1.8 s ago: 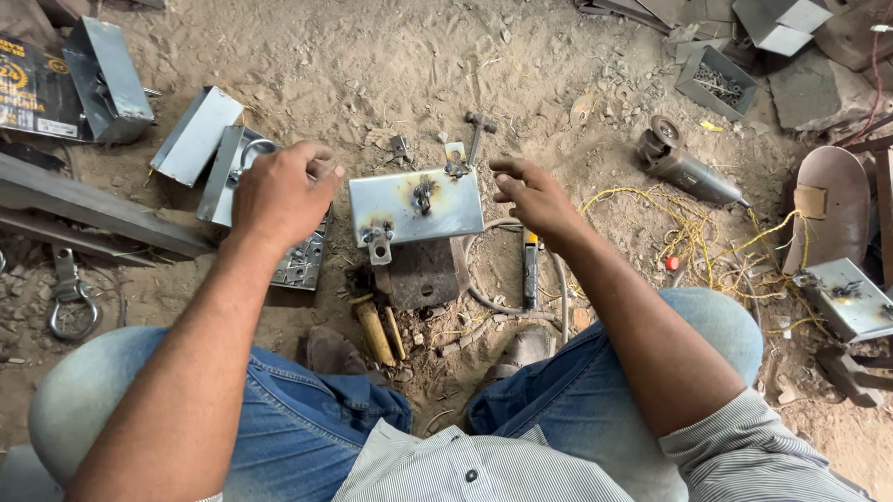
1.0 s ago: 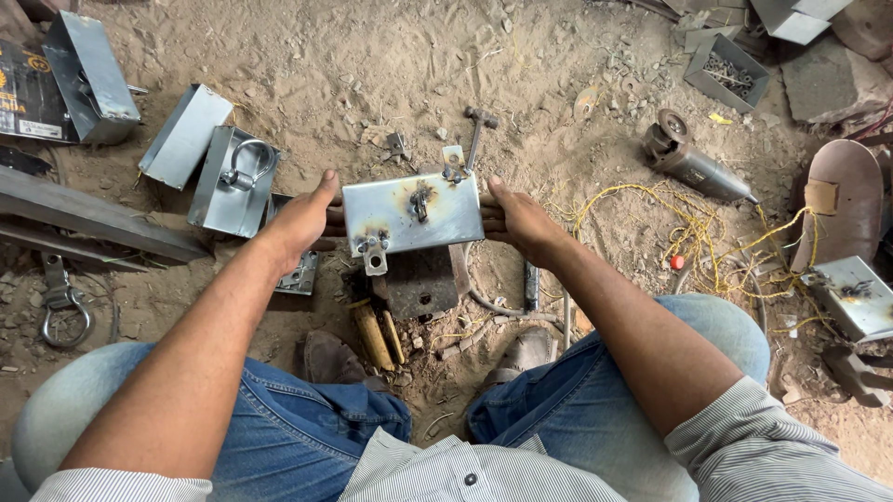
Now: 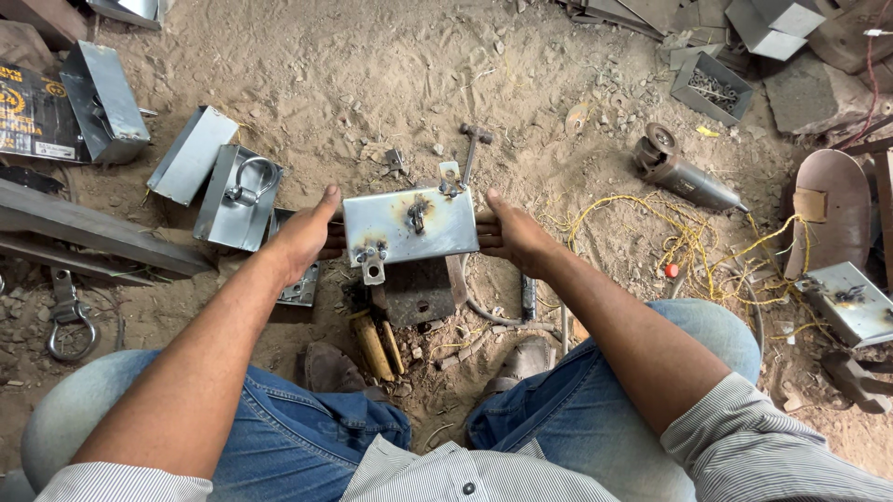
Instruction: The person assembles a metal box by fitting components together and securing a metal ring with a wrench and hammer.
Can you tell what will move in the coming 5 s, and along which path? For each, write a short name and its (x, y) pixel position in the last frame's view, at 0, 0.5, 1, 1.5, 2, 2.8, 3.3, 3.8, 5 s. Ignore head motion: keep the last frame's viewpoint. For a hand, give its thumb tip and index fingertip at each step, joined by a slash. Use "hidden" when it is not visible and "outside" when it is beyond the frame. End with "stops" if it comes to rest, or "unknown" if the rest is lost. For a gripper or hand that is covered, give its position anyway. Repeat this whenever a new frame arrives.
metal box with ring handle: (410, 226) (407, 225) (409, 215) (411, 212) (419, 179) (419, 257) (389, 239) (397, 277) (394, 275)
left hand: (332, 189)/(332, 206) (332, 185)/(335, 202) (334, 182)/(356, 203) (332, 195)/(346, 204) (320, 169)/(334, 166) (362, 285)/(367, 288) (380, 240)/(383, 252) (385, 286)/(382, 290) (358, 239)/(350, 230)
right hand: (495, 189)/(473, 219) (499, 182)/(468, 215) (510, 173)/(469, 204) (504, 180)/(470, 209) (512, 185)/(497, 168) (492, 234)/(484, 227) (470, 244)/(462, 226) (442, 311)/(411, 269) (442, 330)/(441, 322)

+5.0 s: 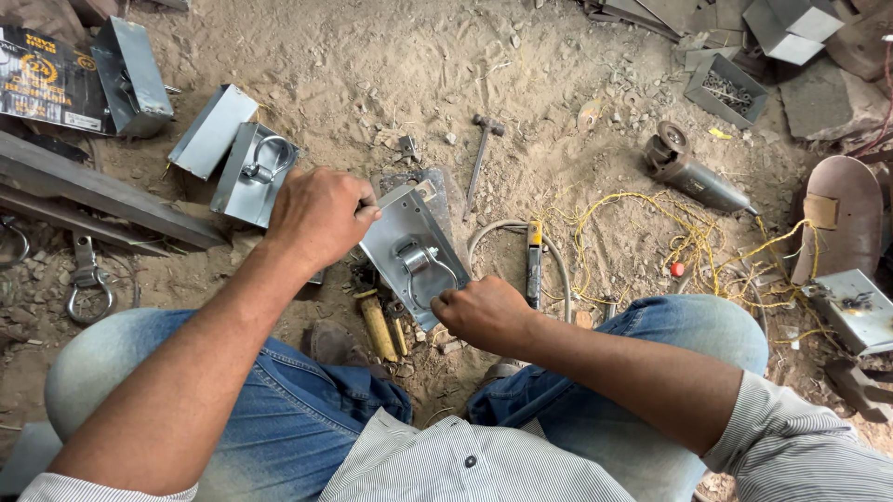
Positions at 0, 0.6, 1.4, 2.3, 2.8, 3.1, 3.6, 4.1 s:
metal box with ring handle: (412, 257) (410, 258) (412, 260) (418, 262) (415, 255) (417, 250) (412, 244) (439, 277)
left hand: (378, 218)/(370, 209) (376, 212)/(371, 209) (377, 223)/(372, 220) (384, 222)/(377, 223) (380, 219)/(377, 213) (383, 223)/(373, 207) (399, 211)/(377, 196) (415, 247)/(427, 218)
right hand: (455, 315)/(455, 307) (454, 313)/(457, 306) (454, 319)/(451, 309) (456, 315)/(455, 309) (449, 304)/(457, 304) (451, 304)/(461, 300) (436, 305)/(431, 293) (450, 249)/(439, 233)

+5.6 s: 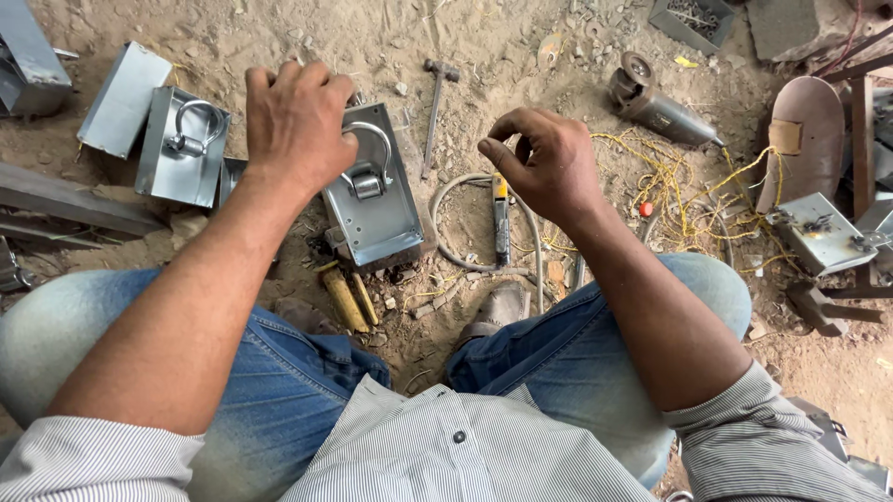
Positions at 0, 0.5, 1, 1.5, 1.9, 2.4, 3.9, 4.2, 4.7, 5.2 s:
metal box with ring handle: (367, 185) (381, 190) (386, 185) (392, 183) (384, 174) (379, 173) (369, 186) stops
silver open-end wrench: hidden hidden hidden (606, 380) (606, 380) (602, 365) (438, 189) (438, 183) (432, 173) (432, 174)
left hand: (343, 139)/(338, 100) (373, 172)/(371, 165) (403, 233)/(389, 218) (397, 225)/(385, 202) (382, 206)/(378, 181) (382, 202)/(367, 187) (384, 207)/(376, 197) (388, 210)/(382, 195) (390, 215)/(380, 201) (366, 171)/(374, 170)
right hand: (484, 144)/(498, 144) (510, 123)/(520, 125) (494, 122)/(502, 123) (770, 261)/(767, 266) (632, 361)/(634, 360) (578, 375)/(585, 385) (439, 192)/(437, 191) (441, 183)/(438, 175) (430, 168)/(430, 159) (432, 173)/(433, 171)

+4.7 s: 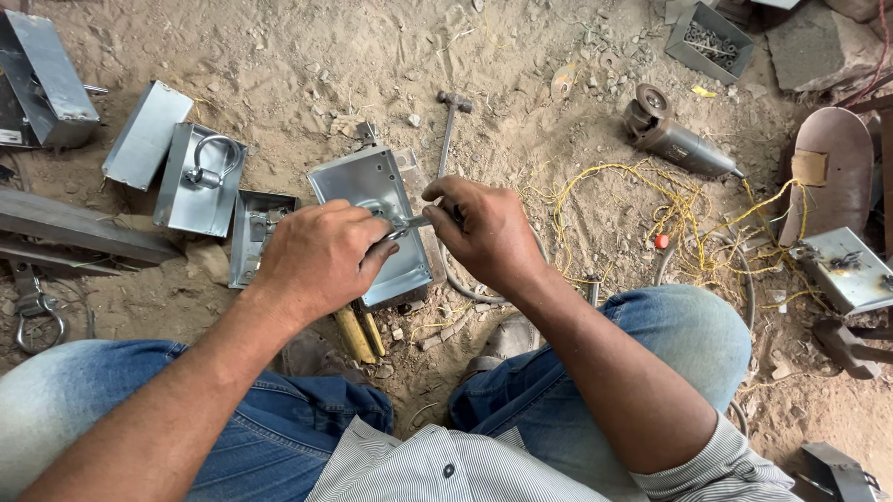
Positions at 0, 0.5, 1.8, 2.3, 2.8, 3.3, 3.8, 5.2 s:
silver open-end wrench: (428, 219) (429, 220) (425, 232) (426, 226) (418, 223) (411, 227) (414, 232) (413, 237)
left hand: (390, 253)/(380, 238) (367, 210)/(375, 207) (371, 203)/(371, 190) (374, 205)/(368, 195) (374, 205)/(366, 204) (383, 199)/(367, 203) (382, 193)/(358, 199) (389, 189)/(365, 213)
right hand: (431, 207)/(431, 198) (433, 212)/(434, 209) (444, 230)/(442, 229) (436, 223)/(434, 216) (429, 198)/(429, 191) (411, 219)/(416, 224) (417, 225)/(418, 226) (405, 232)/(414, 224)

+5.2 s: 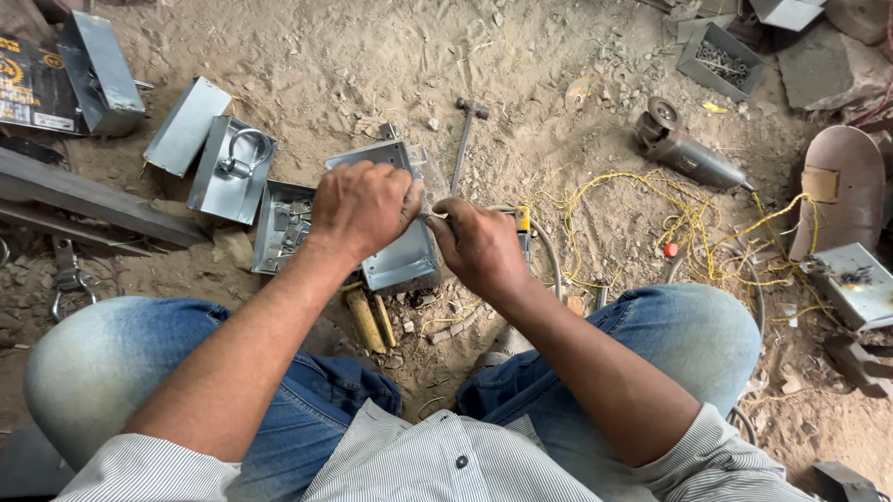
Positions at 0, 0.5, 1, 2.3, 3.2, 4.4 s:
silver open-end wrench: (441, 219) (436, 217) (434, 220) (456, 234) (448, 231) (445, 248)
left hand: (415, 178)/(391, 201) (422, 173)/(399, 188) (395, 168)/(403, 128) (416, 172)/(415, 126) (349, 166)/(379, 115) (381, 177)/(381, 169)
right hand: (431, 218)/(439, 211) (427, 217)/(440, 218) (428, 221)/(439, 229) (470, 242)/(466, 230) (453, 239)/(456, 229) (451, 261)/(465, 273)

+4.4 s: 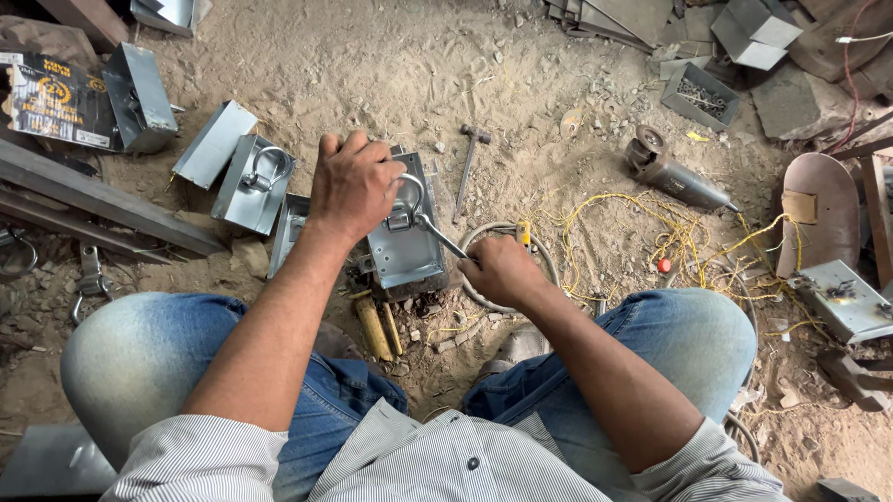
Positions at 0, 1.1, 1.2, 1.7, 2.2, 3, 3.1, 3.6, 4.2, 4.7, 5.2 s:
metal box with ring handle: (399, 219) (409, 222) (408, 223) (406, 224) (409, 226) (402, 210) (403, 207) (408, 235) (399, 240) (395, 246) (389, 252)
silver open-end wrench: (455, 250) (463, 244) (455, 252) (431, 266) (432, 257) (540, 171) (605, 143) (486, 186) (541, 195) (588, 181) (536, 201)
left hand: (397, 183)/(397, 176) (408, 193)/(394, 190) (410, 187)/(392, 189) (408, 192)/(391, 188) (428, 190)/(399, 193) (420, 190)/(400, 187) (421, 192)/(405, 184) (406, 236)/(397, 231) (400, 255)/(390, 248) (393, 260)/(385, 252) (394, 258)/(382, 255)
right hand: (461, 262)/(474, 273) (470, 249)/(482, 268) (461, 263)/(476, 272) (414, 289)/(418, 297) (426, 260)/(422, 283) (528, 182)/(526, 172) (577, 156)/(569, 145) (491, 205)/(476, 206) (542, 211)/(524, 232) (562, 195)/(544, 199) (525, 219)/(507, 227)

